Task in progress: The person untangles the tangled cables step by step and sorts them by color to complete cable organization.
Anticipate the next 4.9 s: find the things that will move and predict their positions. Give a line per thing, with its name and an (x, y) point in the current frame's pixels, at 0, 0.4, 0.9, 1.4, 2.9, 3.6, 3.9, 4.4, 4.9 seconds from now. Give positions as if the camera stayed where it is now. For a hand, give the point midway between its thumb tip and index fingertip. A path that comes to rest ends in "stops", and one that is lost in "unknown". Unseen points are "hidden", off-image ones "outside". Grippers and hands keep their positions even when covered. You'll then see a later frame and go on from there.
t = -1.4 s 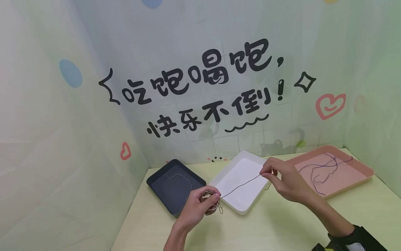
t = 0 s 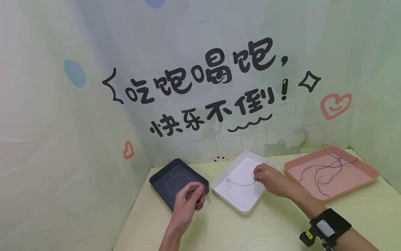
tangled cable bundle: (196, 195) (202, 193) (215, 190) (221, 191) (215, 193) (212, 190) (210, 188) (211, 189) (206, 188)
thin black cable: (247, 184) (252, 192) stops
thin black cable: hidden hidden hidden (231, 187) (244, 184) (246, 180) (247, 179) (244, 174) (245, 180)
left hand: (201, 185) (207, 181) (217, 178) (227, 185) (222, 185) (217, 182) (215, 181) (216, 181) (211, 178)
right hand: (252, 179) (250, 175) (234, 187) (233, 189) (253, 181) (263, 174) (261, 177) (256, 175) (264, 175)

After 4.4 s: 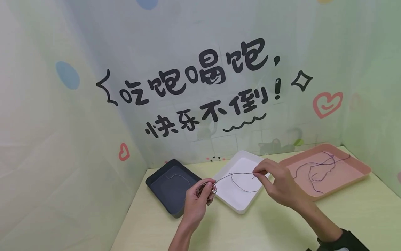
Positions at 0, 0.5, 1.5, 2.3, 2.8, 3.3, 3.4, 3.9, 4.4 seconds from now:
tangled cable bundle: (206, 189) (201, 188) (183, 193) (188, 193) (202, 190) (216, 188) stops
thin black cable: (238, 174) (239, 179) (263, 152) (230, 172) (224, 175) stops
thin black cable: hidden hidden hidden hidden hidden hidden hidden (225, 189) (233, 185)
left hand: (211, 181) (206, 178) (186, 181) (188, 180) (202, 178) (215, 176) (216, 176) (220, 179) (220, 184)
right hand: (250, 174) (258, 174) (273, 162) (234, 182) (230, 180) (225, 186) (225, 188) (223, 190) (240, 178)

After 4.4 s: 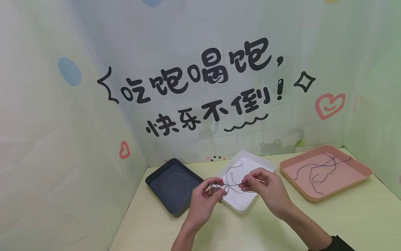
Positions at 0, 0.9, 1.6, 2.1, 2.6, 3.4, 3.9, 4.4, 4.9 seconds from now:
tangled cable bundle: (217, 189) (214, 190) (200, 192) (191, 187) (188, 186) (198, 186) (220, 187) (228, 188) (235, 188)
thin black cable: (235, 185) (249, 178) (261, 164) (261, 166) (236, 171) (248, 171) stops
left hand: (221, 184) (217, 186) (203, 185) (193, 183) (190, 181) (198, 177) (216, 175) (222, 178) (227, 184)
right hand: (242, 178) (262, 164) (278, 158) (263, 161) (238, 176) (231, 185) (224, 180) (226, 182) (228, 177)

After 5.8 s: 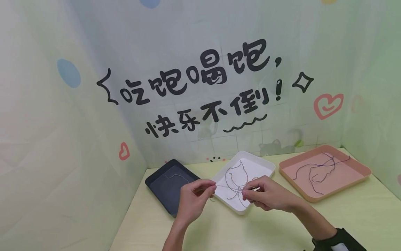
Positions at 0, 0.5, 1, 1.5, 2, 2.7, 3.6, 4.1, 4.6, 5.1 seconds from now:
tangled cable bundle: (244, 193) (251, 193) (261, 192) (268, 186) (276, 176) (272, 175) (249, 183) (245, 188) (262, 186) (266, 188)
thin white cable: (227, 188) (226, 187) (222, 186) (199, 180) (169, 171) (181, 180) (179, 185) stops
thin white cable: hidden hidden hidden hidden hidden hidden (245, 183) (240, 184) (231, 179) (230, 186)
left hand: (214, 184) (208, 182) (197, 179) (182, 175) (159, 170) (181, 182) (239, 180) (232, 181) (213, 177) (207, 186)
right hand: (241, 195) (250, 196) (260, 196) (263, 187) (269, 176) (264, 173) (248, 182) (244, 188) (252, 187) (256, 187)

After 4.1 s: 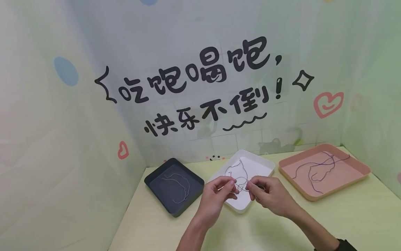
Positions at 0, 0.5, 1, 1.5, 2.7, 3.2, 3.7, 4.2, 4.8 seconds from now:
tangled cable bundle: (244, 187) (261, 185) (266, 187) (267, 187) hidden hidden hidden hidden hidden
thin white cable: (240, 183) (231, 178) (230, 185) (229, 195) (161, 168) (174, 176) (178, 175) stops
thin white cable: hidden (263, 185) (269, 188) (269, 188) (288, 172) (286, 173) (273, 175) (262, 181) (252, 190)
left hand: (232, 180) (212, 176) (207, 185) (209, 199) (156, 180) (163, 182) (180, 190) (219, 176) (241, 189)
right hand: (244, 187) (252, 186) (255, 186) (258, 186) (274, 172) (272, 173) (262, 175) (252, 183) (243, 194)

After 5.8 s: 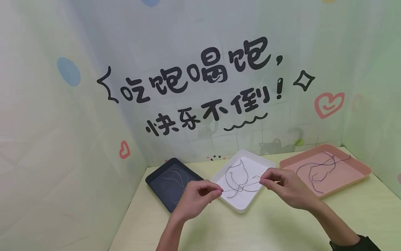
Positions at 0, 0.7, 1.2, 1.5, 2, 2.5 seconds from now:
thin white cable: (242, 187) (239, 188) (240, 184) (239, 184) (229, 191) (175, 172)
left hand: (218, 190) (206, 186) (202, 191) (203, 193) (199, 200) (166, 181)
right hand: (256, 183) (266, 188) (272, 179) (267, 175) (257, 170) (267, 168)

